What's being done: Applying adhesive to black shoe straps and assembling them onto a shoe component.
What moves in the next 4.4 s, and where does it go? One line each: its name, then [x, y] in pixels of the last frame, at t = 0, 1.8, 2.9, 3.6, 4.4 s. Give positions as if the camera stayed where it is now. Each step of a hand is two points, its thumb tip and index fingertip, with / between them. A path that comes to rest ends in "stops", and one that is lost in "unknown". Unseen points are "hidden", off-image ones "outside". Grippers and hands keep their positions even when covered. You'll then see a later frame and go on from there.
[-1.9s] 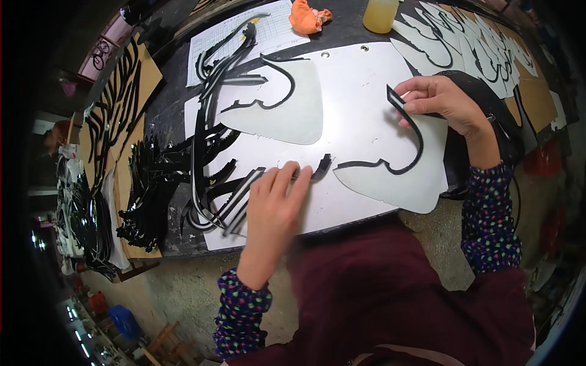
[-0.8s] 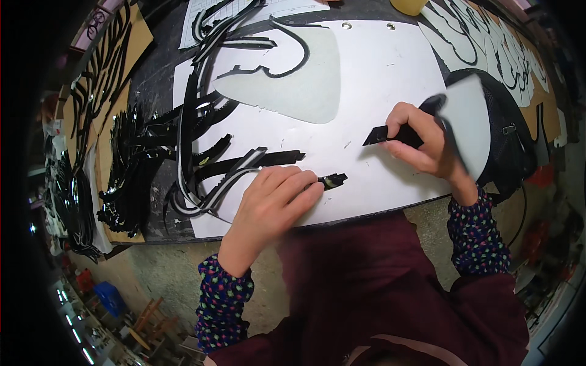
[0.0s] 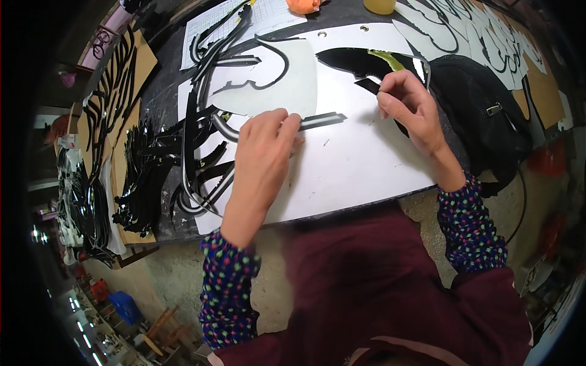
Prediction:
curved shoe upper, glossy black with pale backing: [389, 64] [376, 88] [370, 85] [376, 86] [376, 85]
curved black shoe strap: [302, 123] [293, 175] [291, 173] stops
left hand: [289, 136]/[294, 119] [289, 186]/[305, 165] [293, 182]/[302, 161] [293, 179]/[304, 159] [294, 177]/[304, 157]
right hand: [381, 101]/[384, 91] [349, 160]/[348, 152] [356, 167]/[351, 149] [358, 163]/[347, 142] [358, 159]/[346, 147]

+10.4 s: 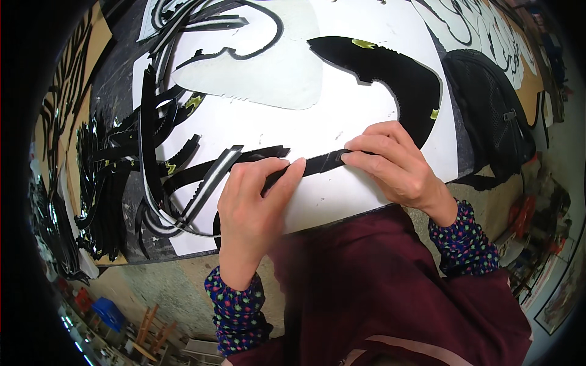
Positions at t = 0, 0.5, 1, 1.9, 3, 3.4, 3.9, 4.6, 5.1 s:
curved black shoe strap: [273, 178] [272, 179] [268, 179] [233, 195] [243, 188] [240, 190] stops
left hand: [281, 186]/[301, 160] [282, 183]/[300, 161] [283, 184]/[299, 161] [290, 187]/[301, 165] [282, 192]/[325, 170] [293, 192]/[324, 166] [298, 196]/[321, 163] [295, 196]/[318, 167] [295, 201]/[308, 171]

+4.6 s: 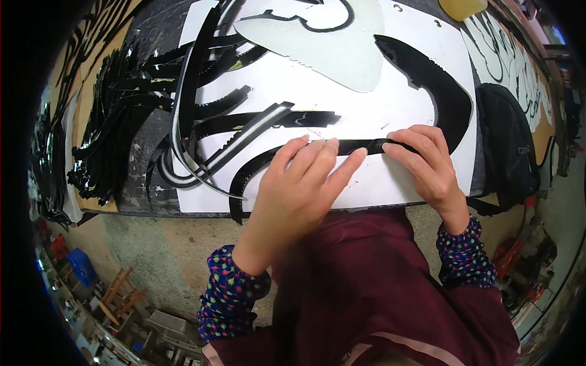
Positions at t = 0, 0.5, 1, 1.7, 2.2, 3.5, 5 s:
curved shoe upper, glossy black with pale backing: [447, 89] [447, 91] [447, 88] [448, 89] [454, 92] [452, 93] [453, 105]
curved black shoe strap: [274, 155] [273, 154] [268, 155] [267, 151] [276, 157] [256, 161] [254, 172]
left hand: [331, 173]/[359, 151] [328, 179]/[349, 152] [326, 175]/[350, 155] [317, 169]/[346, 151] [330, 176]/[362, 144] [353, 139]/[352, 140] [360, 158]/[345, 151]
right hand: [400, 159]/[392, 143] [398, 160]/[393, 143] [374, 181]/[378, 146] [384, 158]/[387, 139] [387, 158]/[391, 144] [387, 142]/[384, 133] [374, 151]/[380, 150]

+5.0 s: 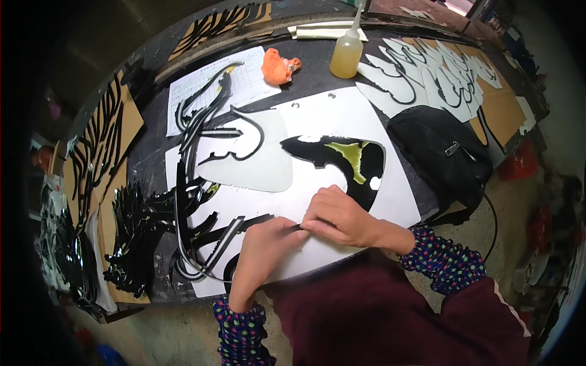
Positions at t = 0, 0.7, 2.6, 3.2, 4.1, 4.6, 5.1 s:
curved shoe upper, glossy black with pale backing: [357, 161] [353, 160] [344, 154] [335, 156] stops
curved black shoe strap: [236, 262] [277, 226] [249, 242] stops
left hand: [303, 234]/[297, 232] [293, 229]/[282, 240] [293, 251]/[288, 232] [290, 255]/[291, 234] [297, 253]/[294, 233] [290, 255]/[291, 234] [292, 253]/[289, 235]
right hand: [308, 226]/[313, 223] [297, 222]/[296, 219] [314, 231]/[308, 220] [311, 229]/[305, 225] [322, 238]/[309, 224] [319, 251]/[304, 231] [315, 250]/[301, 226]

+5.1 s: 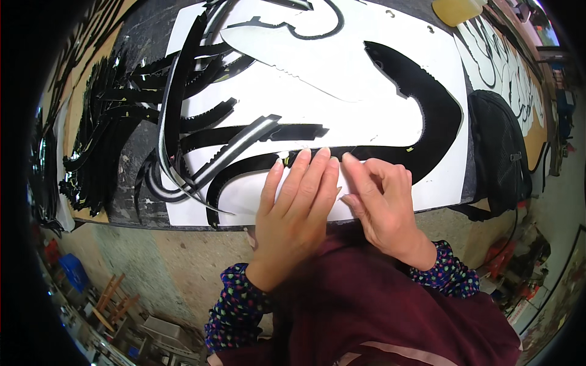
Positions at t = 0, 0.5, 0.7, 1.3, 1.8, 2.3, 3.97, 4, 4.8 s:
curved shoe upper, glossy black with pale backing: [436, 98] [440, 103] [441, 103] [442, 105] [443, 104] [444, 105] [433, 201] [433, 202] [427, 195]
curved black shoe strap: [267, 162] [278, 161] [279, 162] [278, 161] [278, 160] [276, 159] [270, 199] [268, 199] [264, 209]
left hand: [324, 190]/[328, 164] [349, 203]/[344, 164] [348, 199]/[342, 161] [342, 197]/[334, 161] [339, 197]/[338, 162] [331, 192]/[336, 159] [311, 262]/[263, 178] [311, 262]/[261, 179] [322, 267]/[254, 186]
right hand: [352, 194]/[354, 159] [374, 183]/[377, 157] [375, 184]/[377, 158] [374, 181]/[361, 150] [375, 186]/[363, 144] [375, 187]/[371, 149] [352, 231]/[357, 219] [352, 231]/[356, 219] [335, 233]/[325, 218]

